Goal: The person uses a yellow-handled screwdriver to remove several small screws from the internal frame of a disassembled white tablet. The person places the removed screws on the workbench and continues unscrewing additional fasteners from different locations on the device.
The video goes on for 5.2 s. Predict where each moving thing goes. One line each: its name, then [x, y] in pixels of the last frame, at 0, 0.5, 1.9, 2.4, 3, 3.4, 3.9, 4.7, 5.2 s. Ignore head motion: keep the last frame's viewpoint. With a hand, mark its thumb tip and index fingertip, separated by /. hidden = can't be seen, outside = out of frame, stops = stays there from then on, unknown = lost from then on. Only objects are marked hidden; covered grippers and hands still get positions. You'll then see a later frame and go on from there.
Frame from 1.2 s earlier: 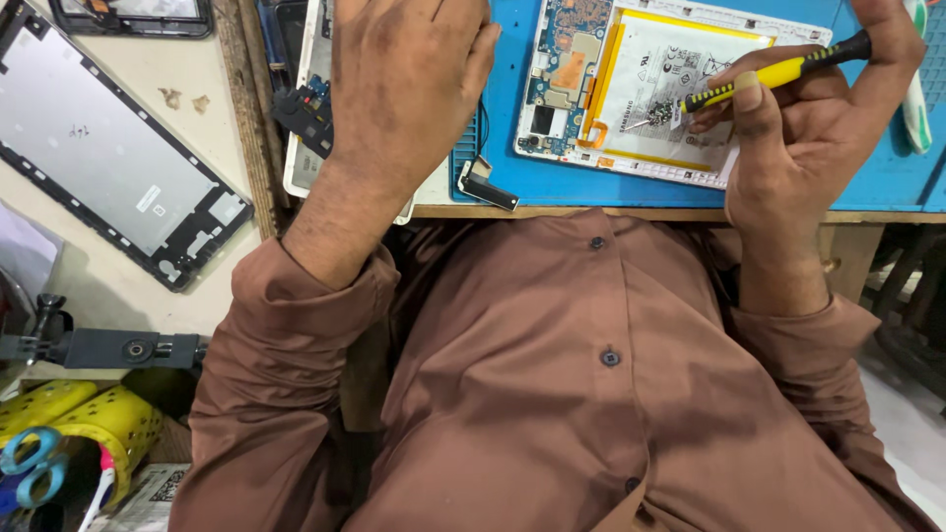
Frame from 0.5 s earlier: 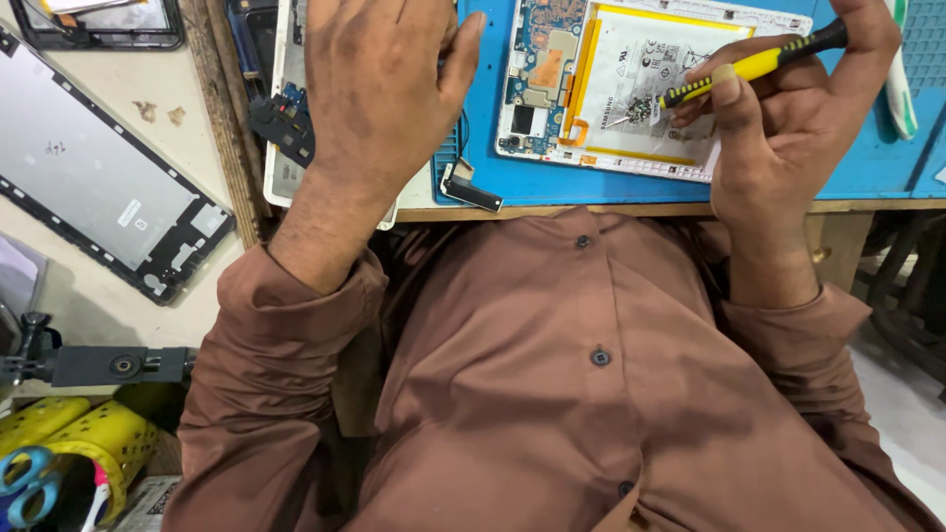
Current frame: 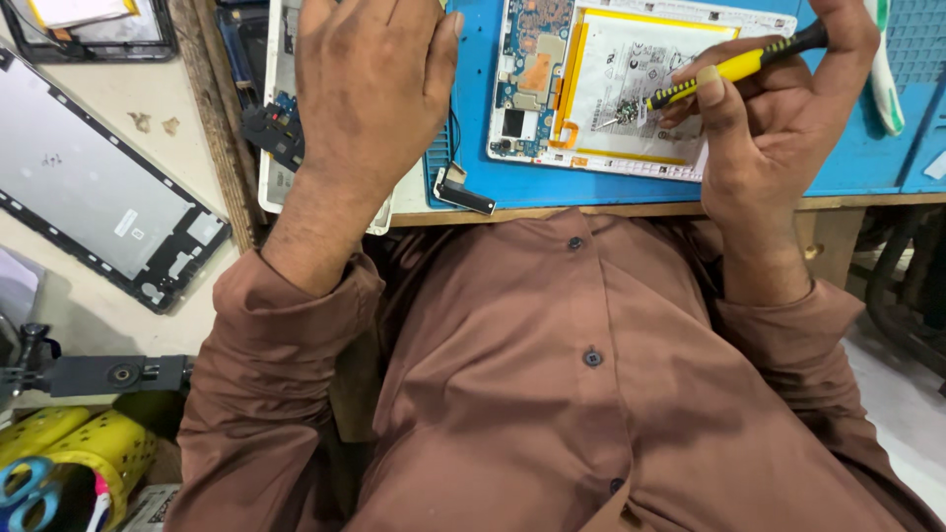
yellow-handled screwdriver: [727, 71] outside hidden hidden hidden [810, 21] [845, 25] outside outside
right hand: [705, 85]/[809, 15] outside unknown

